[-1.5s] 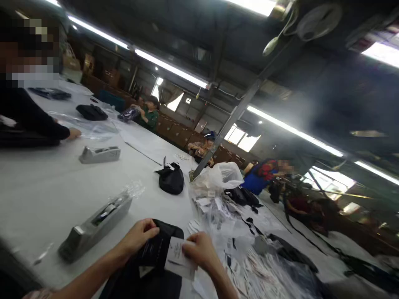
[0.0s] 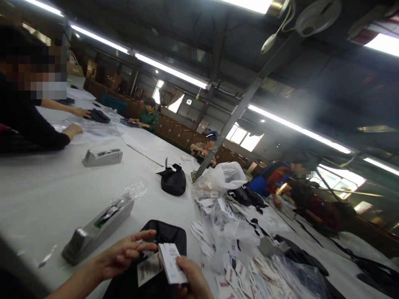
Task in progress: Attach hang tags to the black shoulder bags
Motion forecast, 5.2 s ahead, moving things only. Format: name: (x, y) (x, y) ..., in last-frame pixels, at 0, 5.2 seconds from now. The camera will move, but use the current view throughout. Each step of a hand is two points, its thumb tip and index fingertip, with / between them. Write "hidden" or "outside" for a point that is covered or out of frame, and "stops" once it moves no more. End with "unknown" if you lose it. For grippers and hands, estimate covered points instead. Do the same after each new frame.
right hand: (175, 255)/(175, 262) (311, 185)/(312, 191)

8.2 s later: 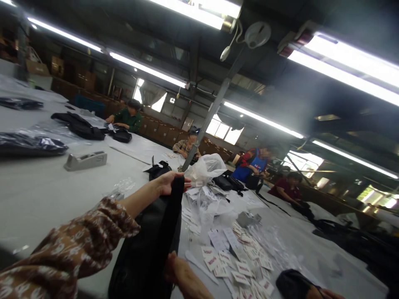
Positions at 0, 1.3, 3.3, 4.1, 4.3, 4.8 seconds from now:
black shoulder bag: (147, 249) (148, 235) (157, 236) (154, 238) (152, 245) (147, 251)
left hand: (183, 175)/(188, 180) (141, 250)/(150, 241) (172, 207)/(172, 208) (160, 220)/(158, 223) (159, 231)/(156, 233) (154, 233)/(148, 238)
right hand: (177, 247)/(163, 251) (191, 143)/(189, 141) (171, 230)/(168, 237) (159, 222)/(158, 230) (162, 225)/(159, 234) (173, 271)/(166, 273)

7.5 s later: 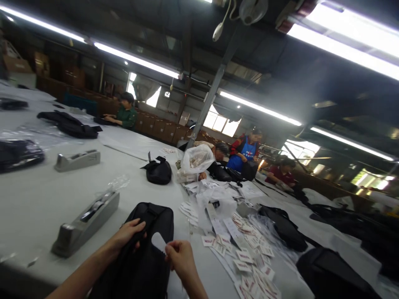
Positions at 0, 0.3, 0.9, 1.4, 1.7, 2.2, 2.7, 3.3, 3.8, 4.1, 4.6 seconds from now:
black shoulder bag: (142, 253) (145, 246) (144, 250) (144, 250) (138, 254) (140, 246) (143, 240) (142, 234) (145, 232) (144, 236) (143, 236)
white paper strip: (160, 243) (141, 220) (139, 220) (138, 221) (137, 219) (141, 217) (138, 214) (142, 216) (140, 217) hidden hidden
left hand: (148, 222)/(144, 229) (148, 225)/(146, 238) (149, 229)/(148, 232) (148, 229)/(146, 229) (146, 227)/(145, 226) (148, 229)/(147, 224) (139, 214)/(140, 220) (139, 220)/(141, 219) (141, 215)/(139, 219) (143, 214)/(141, 219) (143, 208)/(142, 212)
right hand: (167, 247)/(164, 250) (149, 228)/(147, 232) (150, 235)/(149, 236) (152, 233)/(153, 229) (159, 238)/(157, 225) (147, 218)/(146, 221) (141, 216)/(141, 221) (142, 219)/(142, 222) (141, 219)/(141, 217) stops

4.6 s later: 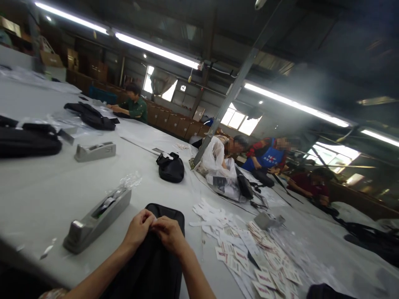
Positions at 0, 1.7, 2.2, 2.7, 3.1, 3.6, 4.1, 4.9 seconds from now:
right hand: (155, 229)/(149, 228) (250, 289)/(246, 292) (272, 262)/(266, 262) (261, 248)/(257, 244) (197, 244)/(194, 243) (176, 233)/(171, 236) (170, 229)/(167, 230) (168, 238)/(165, 237)

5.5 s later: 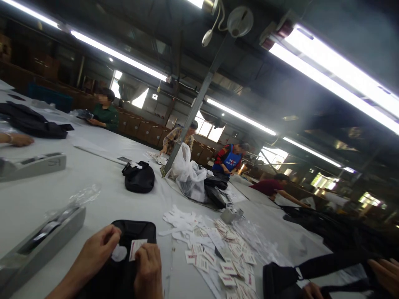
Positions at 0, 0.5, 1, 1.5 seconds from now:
white barcode hang tag: (138, 249) (130, 245) (129, 241) hidden
right hand: (143, 256)/(134, 259) (138, 233)/(133, 238) (134, 230)/(130, 235) (128, 234)/(124, 237)

